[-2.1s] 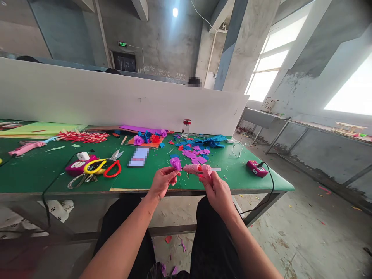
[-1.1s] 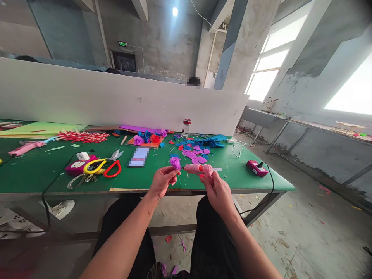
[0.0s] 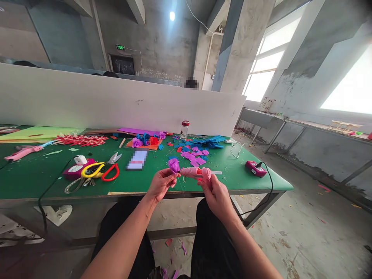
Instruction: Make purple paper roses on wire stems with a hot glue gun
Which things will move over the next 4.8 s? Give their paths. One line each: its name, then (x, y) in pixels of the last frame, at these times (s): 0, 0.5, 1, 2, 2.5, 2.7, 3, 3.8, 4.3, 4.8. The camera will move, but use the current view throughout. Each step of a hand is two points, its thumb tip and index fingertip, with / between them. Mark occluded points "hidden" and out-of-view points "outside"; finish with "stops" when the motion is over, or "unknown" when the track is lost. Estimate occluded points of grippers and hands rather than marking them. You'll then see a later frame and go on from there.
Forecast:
pink hot glue gun: (198, 174) (196, 174) (195, 174) (201, 169) (206, 164) (216, 163) (224, 165) (226, 167) stops
right hand: (189, 180)/(188, 181) (187, 181)/(188, 182) (186, 181)/(187, 182) (192, 171)/(189, 171) (197, 164)/(195, 168) (206, 160)/(205, 166) (211, 166)/(214, 168) (202, 161)/(200, 165) (199, 205)/(199, 203) (178, 215)/(175, 218)

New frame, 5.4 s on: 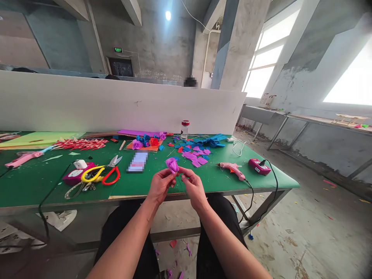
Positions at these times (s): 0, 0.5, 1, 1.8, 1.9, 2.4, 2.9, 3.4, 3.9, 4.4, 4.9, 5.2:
purple paper rose on wire stem: (172, 164) (171, 164) (170, 165) (173, 165) (173, 165) (174, 166) (174, 165) (173, 154) (187, 150) (183, 154) stops
left hand: (165, 172)/(165, 170) (164, 172)/(164, 170) (163, 172)/(161, 171) (166, 175)/(165, 172) (167, 174)/(166, 172) (166, 173)/(165, 174) (166, 175)/(166, 172) (166, 165)/(166, 163) (164, 150)/(165, 151) (169, 157)/(170, 158) stops
right hand: (169, 174)/(163, 167) (170, 177)/(162, 167) (170, 182)/(161, 168) (163, 174)/(166, 172) (165, 174)/(166, 173) (167, 174)/(165, 173) (171, 168)/(174, 167) (162, 164)/(161, 161) (176, 157)/(178, 157) (172, 162)/(173, 161) stops

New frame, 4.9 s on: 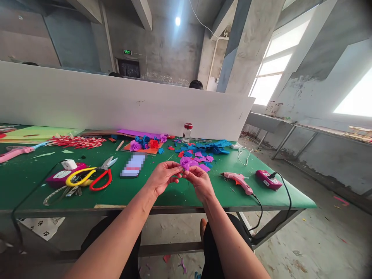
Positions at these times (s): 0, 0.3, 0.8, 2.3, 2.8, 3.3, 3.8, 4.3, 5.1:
purple paper rose on wire stem: (186, 164) (186, 163) (188, 161) (181, 169) (175, 162) (182, 166) (182, 166) (184, 165) (199, 158)
left hand: (172, 168)/(170, 167) (171, 166)/(169, 168) (171, 164)/(170, 167) (164, 166)/(164, 169) (169, 168)/(164, 168) (175, 173)/(173, 173) (176, 174)/(173, 174) (174, 172)/(172, 173) (168, 173)/(166, 171)
right hand: (172, 171)/(173, 169) (173, 170)/(175, 168) (174, 169)/(175, 166) (181, 162)/(178, 169) (177, 165)/(174, 166) (176, 168)/(171, 172) (177, 166)/(170, 169) (169, 170)/(168, 169) (182, 163)/(179, 165)

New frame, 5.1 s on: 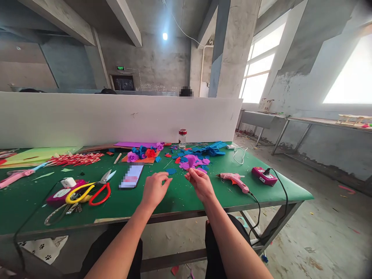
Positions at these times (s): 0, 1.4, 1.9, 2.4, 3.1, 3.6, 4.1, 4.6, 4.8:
purple paper rose on wire stem: (191, 162) (156, 168) (176, 181) (173, 174) stops
left hand: (163, 180)/(161, 178) (150, 171)/(150, 169) (163, 178)/(166, 178) (157, 173)/(159, 174) stops
right hand: (176, 169)/(174, 170) (182, 169)/(178, 165) (166, 180)/(160, 175) (171, 172)/(169, 176) (164, 175)/(159, 183) (162, 176)/(158, 181) (162, 178)/(158, 179) (161, 180)/(162, 180) (161, 181)/(161, 181)

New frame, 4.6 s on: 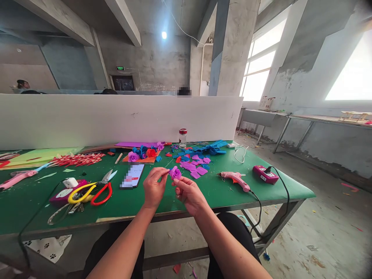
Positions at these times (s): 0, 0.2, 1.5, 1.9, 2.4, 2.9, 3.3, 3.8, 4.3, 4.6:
purple paper rose on wire stem: (176, 174) (175, 174) (176, 175) (177, 174) (167, 168) (172, 172) (176, 178) (167, 168) (160, 160) (172, 153)
left hand: (154, 171)/(157, 171) (154, 171)/(158, 172) (155, 171)/(158, 171) (157, 172)/(160, 174) (160, 172)/(160, 172) (167, 178)/(166, 178) (168, 182)/(167, 184) (158, 172)/(158, 171) (151, 168)/(150, 167) (161, 161)/(161, 162)
right hand: (161, 179)/(162, 180) (161, 181)/(161, 180) (168, 173)/(166, 177) (169, 173)/(168, 178) (171, 172)/(170, 177) (166, 175)/(163, 171) (165, 182)/(165, 178) (174, 176)/(172, 175) (190, 166)/(191, 166) (184, 167)/(185, 165)

